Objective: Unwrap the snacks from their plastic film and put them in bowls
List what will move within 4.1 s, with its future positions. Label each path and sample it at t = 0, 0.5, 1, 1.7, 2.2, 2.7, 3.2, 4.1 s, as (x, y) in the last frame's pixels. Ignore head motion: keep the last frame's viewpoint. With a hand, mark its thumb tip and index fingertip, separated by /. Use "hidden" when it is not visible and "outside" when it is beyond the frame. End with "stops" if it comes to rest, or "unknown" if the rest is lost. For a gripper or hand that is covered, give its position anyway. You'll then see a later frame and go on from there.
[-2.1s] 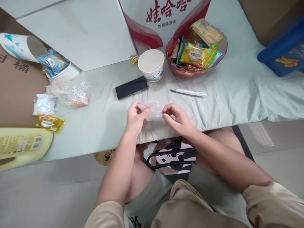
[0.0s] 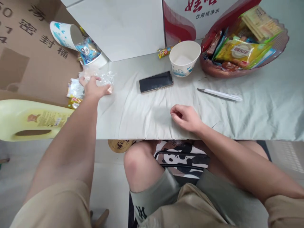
small orange pastry in clear packet: (107, 89) (115, 85) (190, 109) (179, 101) (187, 106) (187, 112) (183, 116) (172, 97)
clear plastic film sheet: (104, 81) (112, 78) (186, 102) (180, 104) (185, 112) (185, 112) (181, 116) (173, 96)
left hand: (116, 90)/(100, 81) (112, 78)/(101, 76) (181, 102)/(177, 101) (177, 106)/(171, 86) (182, 115)/(186, 113) (182, 111)/(180, 105) (182, 111)/(176, 100) (176, 103)/(164, 91)
right hand: (173, 115)/(172, 117) (174, 115)/(172, 115) (185, 119)/(184, 102) (190, 124)/(194, 124) (190, 115)/(187, 115) (187, 113)/(189, 101) (186, 113)/(183, 107) (221, 100)/(221, 93)

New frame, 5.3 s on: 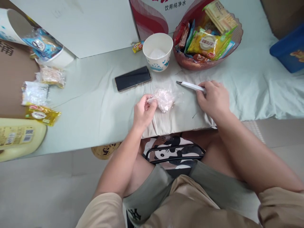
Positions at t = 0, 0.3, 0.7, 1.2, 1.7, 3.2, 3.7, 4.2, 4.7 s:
small orange pastry in clear packet: (164, 101) (159, 101) (168, 104) (170, 100) (170, 101) (181, 99) (202, 23) stops
clear plastic film sheet: (164, 99) (154, 97) (163, 103) (172, 96) (170, 100) (158, 108) (165, 113) (157, 113) (163, 113)
left hand: (156, 100)/(154, 99) (143, 96)/(143, 91) (150, 101)/(146, 93) (145, 99)/(139, 91) (149, 105)/(147, 104) (134, 93)/(135, 99) (138, 92)/(138, 98) (133, 94)/(132, 96) (149, 112)/(149, 102)
right hand: (198, 92)/(196, 89) (196, 94)/(193, 85) (180, 103)/(177, 95) (213, 80)/(216, 81) (188, 102)/(188, 101) (183, 105)/(185, 92) (213, 32)/(219, 30) (172, 117)/(166, 108) (178, 107)/(176, 102)

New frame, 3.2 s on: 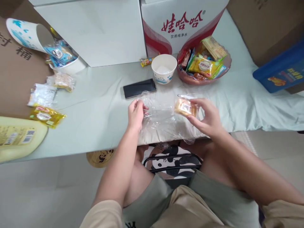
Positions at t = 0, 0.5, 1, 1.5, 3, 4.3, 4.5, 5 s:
small orange pastry in clear packet: (186, 108) (202, 51) stops
clear plastic film sheet: (162, 115) (169, 120) (161, 120) (166, 121) (158, 111) (162, 113) (169, 114) (168, 110)
left hand: (142, 101)/(143, 106) (145, 100)/(146, 105) (141, 101)/(139, 103) (153, 119)/(153, 109) (137, 99)/(133, 98) (145, 100)/(144, 95) (155, 102)/(158, 103) (164, 113)/(162, 104)
right hand: (187, 114)/(189, 102) (210, 58)/(215, 57) (175, 124)/(169, 115) (180, 116)/(178, 111) (183, 120)/(176, 114) (170, 117)/(174, 117) (172, 111)/(175, 112) (177, 109)/(174, 109)

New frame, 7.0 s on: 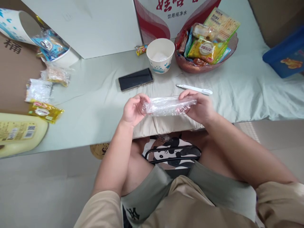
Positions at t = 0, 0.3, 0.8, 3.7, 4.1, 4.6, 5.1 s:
clear plastic film sheet: (167, 106) (165, 103) (165, 99) hidden hidden (160, 58) (160, 58)
yellow snack packet: (57, 75) (57, 75) (57, 75) (39, 82) (27, 86) (160, 85) (177, 91)
clear plastic film sheet: (57, 73) (57, 73) (57, 73) (38, 80) (21, 80) (163, 83) (183, 86)
left hand: (144, 96)/(145, 101) (154, 104)/(148, 96) unknown
right hand: (184, 93)/(180, 98) (174, 103)/(180, 92) (169, 108)/(174, 110) (74, 91)/(64, 87) (130, 83)/(125, 70) (175, 105)/(178, 86) (192, 85)/(187, 89)

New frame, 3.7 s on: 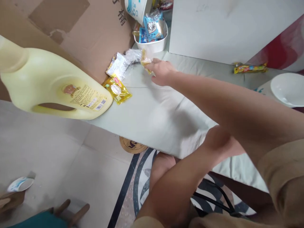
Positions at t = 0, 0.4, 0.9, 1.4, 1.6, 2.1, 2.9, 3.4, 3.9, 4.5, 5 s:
yellow snack packet: (147, 61) outside outside outside outside outside outside outside outside outside outside
clear plastic film sheet: (148, 58) hidden outside outside outside outside outside outside outside outside outside
white craft knife: outside outside outside outside outside outside outside outside (292, 146) outside hidden
right hand: (154, 78)/(145, 70) (293, 118)/outside outside outside outside outside (301, 153)/(292, 140) outside/(296, 146) (300, 153)/(278, 152) outside/(302, 136) outside

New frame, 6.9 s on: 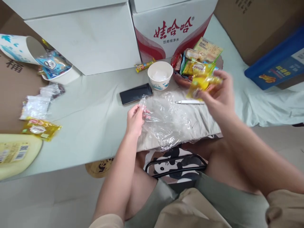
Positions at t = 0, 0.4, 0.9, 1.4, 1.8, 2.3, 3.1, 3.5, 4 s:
yellow snack packet: (204, 84) (220, 51) (213, 53) (217, 56) stops
clear plastic film sheet: (166, 119) (168, 122) (168, 121) (157, 121) (163, 119) (163, 123) (163, 117) (162, 124) (156, 134)
left hand: (146, 104)/(145, 108) (146, 105)/(146, 109) (145, 106)/(146, 109) (137, 111)/(134, 104) (155, 122)/(157, 118) (150, 128)/(151, 117) (135, 106)/(132, 108) (133, 107)/(132, 113) (145, 111)/(152, 113)
right hand: (196, 92)/(212, 73) (217, 54)/(229, 50) (216, 48)/(222, 53) (176, 125)/(162, 115) (176, 120)/(167, 112) (180, 111)/(178, 114) (189, 103)/(188, 98) (188, 110)/(186, 104) (162, 131)/(163, 132)

